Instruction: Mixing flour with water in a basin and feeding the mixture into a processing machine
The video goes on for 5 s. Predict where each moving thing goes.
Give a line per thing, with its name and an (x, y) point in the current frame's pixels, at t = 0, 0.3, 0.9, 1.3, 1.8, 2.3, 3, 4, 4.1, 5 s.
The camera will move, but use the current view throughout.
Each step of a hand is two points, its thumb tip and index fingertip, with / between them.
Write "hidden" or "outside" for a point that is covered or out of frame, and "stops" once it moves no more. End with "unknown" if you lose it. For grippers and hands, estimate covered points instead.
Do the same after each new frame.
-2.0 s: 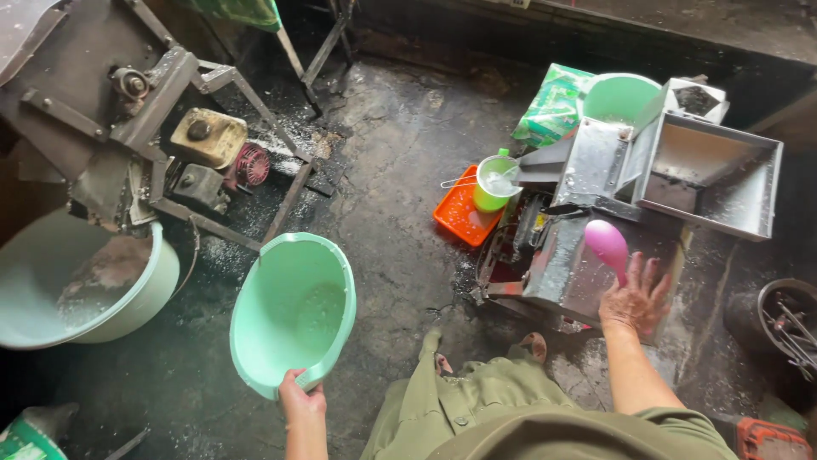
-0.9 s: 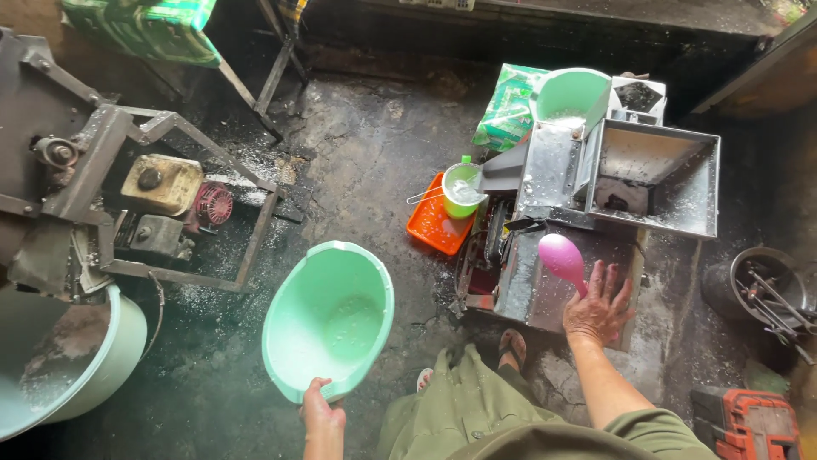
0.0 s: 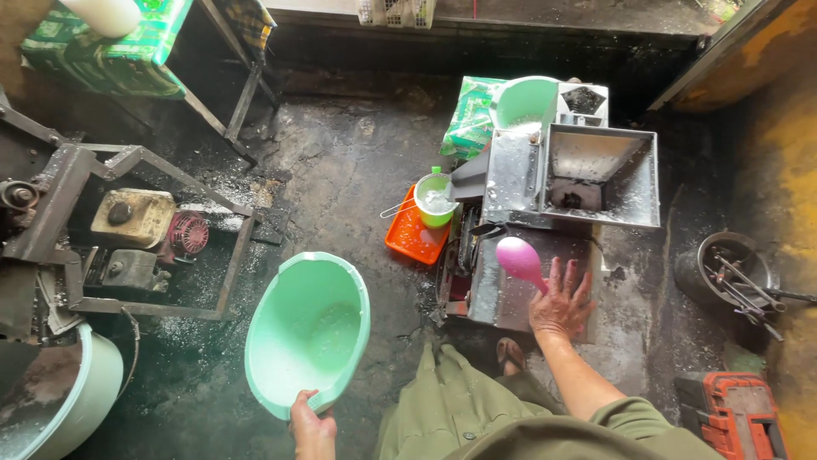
mint green plastic basin: (308, 333) (340, 321) (364, 338) (363, 355) (344, 369) (353, 337) (322, 374) (306, 371) (308, 371) (332, 346)
pink plastic ladle: (526, 266) (527, 267) (621, 175) (589, 166) (629, 165) (642, 219) (551, 284) stops
left hand: (316, 391)/(301, 394) (347, 383)/(331, 377) (380, 395)/(362, 390) (385, 412)/(362, 405) (368, 427)/(347, 420) (364, 397)/(345, 401) (332, 432)/(314, 441) (309, 434)/(286, 452) (312, 433)/(288, 452) (335, 408)/(309, 427)
right hand: (541, 291)/(557, 259) (540, 289)/(550, 259) (658, 170)/(629, 165) (599, 168)/(613, 177) (681, 188)/(642, 158) (640, 252)/(662, 217) (563, 303)/(580, 273) stops

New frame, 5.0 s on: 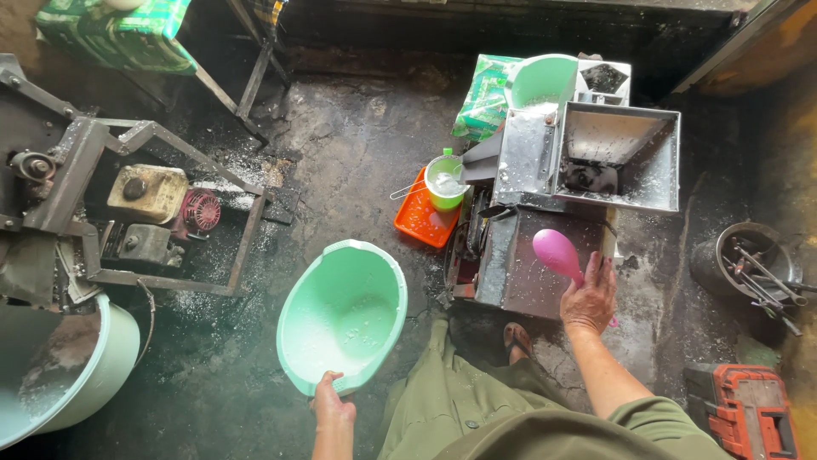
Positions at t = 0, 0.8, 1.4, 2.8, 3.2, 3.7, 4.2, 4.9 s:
mint green plastic basin: (342, 317) (362, 308) (373, 312) (392, 308) (382, 315) (384, 315) (384, 316) (394, 310)
pink plastic ladle: (564, 259) (560, 261) (558, 261) (800, 184) (770, 176) (745, 182) (756, 186) (762, 188)
left hand: (344, 376)/(318, 394) (359, 366)/(332, 384) (371, 370)/(340, 392) (399, 364)/(377, 379) (393, 373)/(371, 388) (392, 372)/(371, 384) (394, 373)/(369, 388) (403, 368)/(380, 381)
right hand: (577, 280)/(599, 253) (577, 280)/(594, 251) (574, 281)/(594, 251) (742, 199)/(721, 189) (719, 196)/(700, 191) (703, 206)/(686, 202) (716, 208)/(695, 206) (724, 211)/(705, 209)

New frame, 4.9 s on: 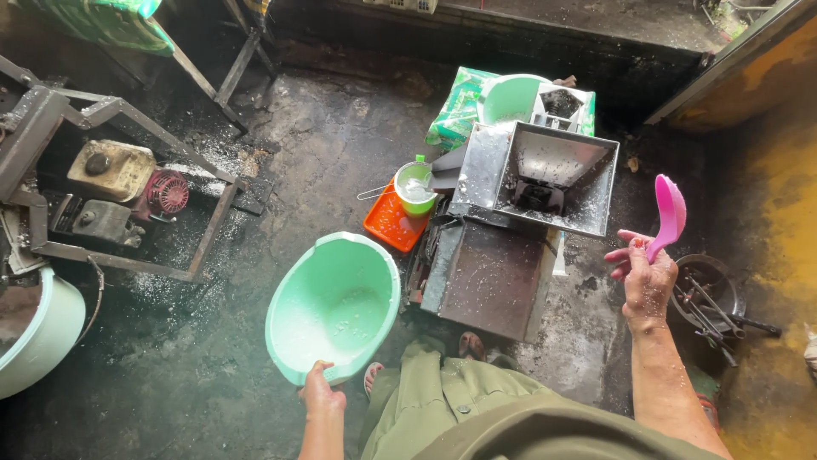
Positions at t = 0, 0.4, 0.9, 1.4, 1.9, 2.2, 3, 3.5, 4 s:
mint green plastic basin: (333, 308) (331, 312) (313, 349) (249, 366) (171, 381) (183, 340) (172, 177) (168, 103) (223, 27)
pink plastic ladle: (666, 221) (652, 213) (581, 193) (496, 254) (485, 271) (488, 261) (381, 177) (357, 225) (333, 190)
left hand: (332, 366)/(311, 377) (333, 369)/(308, 386) (322, 410)/(305, 416) (253, 428)/(243, 430) (176, 435)/(170, 438) (177, 394)/(170, 395) (147, 218)/(143, 219) (130, 135)/(120, 146) (182, 42)/(170, 52)
right hand: (633, 240)/(619, 236) (623, 233)/(609, 229) (559, 215)/(547, 216) (477, 269)/(462, 276) (466, 278)/(451, 286) (466, 269)/(452, 286) (363, 189)/(357, 200) (344, 223)/(337, 237) (318, 189)/(313, 204)

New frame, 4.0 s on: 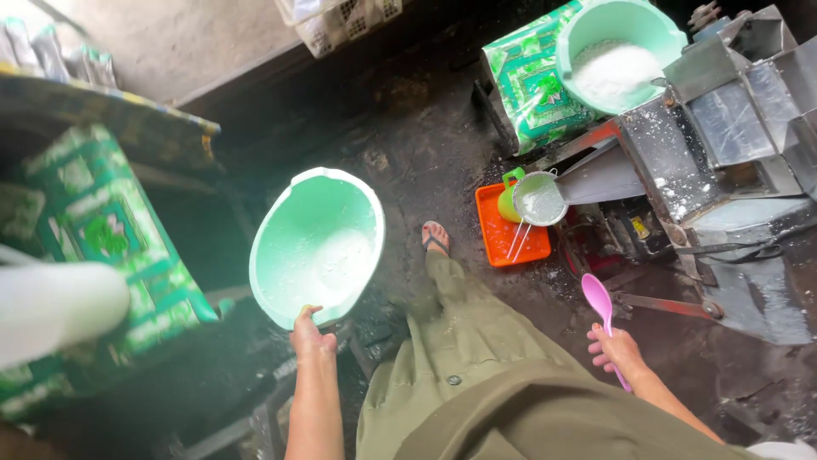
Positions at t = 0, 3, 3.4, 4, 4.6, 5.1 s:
mint green plastic basin: (317, 248) hidden outside outside outside outside
mint green basin of flour: (620, 55) (620, 55) (620, 55) (620, 55) (620, 55) (631, 39)
pink plastic ladle: (601, 312) (607, 58) (612, 59) (638, 42) (595, 105) hidden
right hand: (596, 325)/(589, 338) (598, 59)/(585, 70) (588, 60)/(584, 57) (611, 51)/(616, 48) (579, 87)/(561, 90) (607, 63)/(588, 81)

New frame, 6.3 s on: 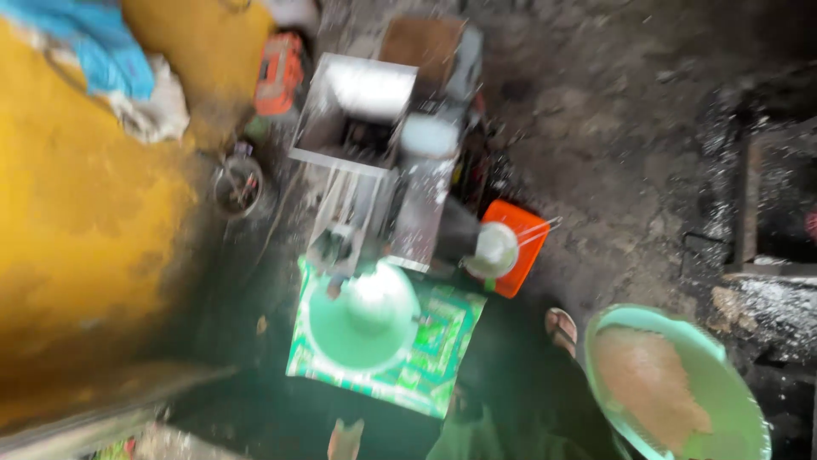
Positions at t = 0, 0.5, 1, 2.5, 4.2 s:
mint green basin of flour: hidden hidden (788, 132) outside outside
pink plastic ladle: hidden hidden hidden outside (570, 124)

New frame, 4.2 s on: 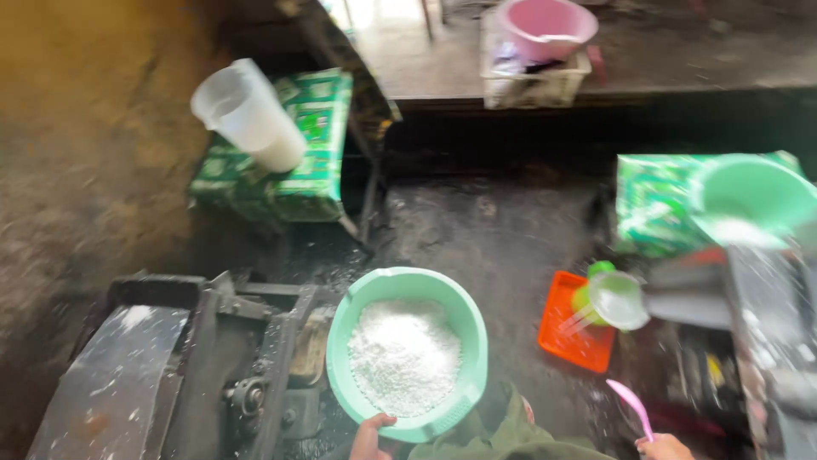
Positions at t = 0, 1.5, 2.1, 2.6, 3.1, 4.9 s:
mint green basin of flour: (406, 354) (320, 218) (359, 173) (405, 185) (388, 170) (562, 326)
pink plastic ladle: (634, 409) (203, 95) (227, 105) (274, 104) (260, 105) hidden
translucent plastic pitcher: (250, 118) (262, 117) (311, 94) (352, 76) (333, 79) hidden
left hand: (395, 417)/(386, 408) (366, 198)/(357, 220) (408, 154)/(403, 184) (452, 156)/(451, 173) (437, 143)/(434, 162) (575, 256)/(574, 278)
right hand: (637, 444)/(633, 444) (233, 116)/(242, 121) (270, 119)/(295, 114) (318, 104)/(328, 107) (301, 107)/(313, 101) unknown

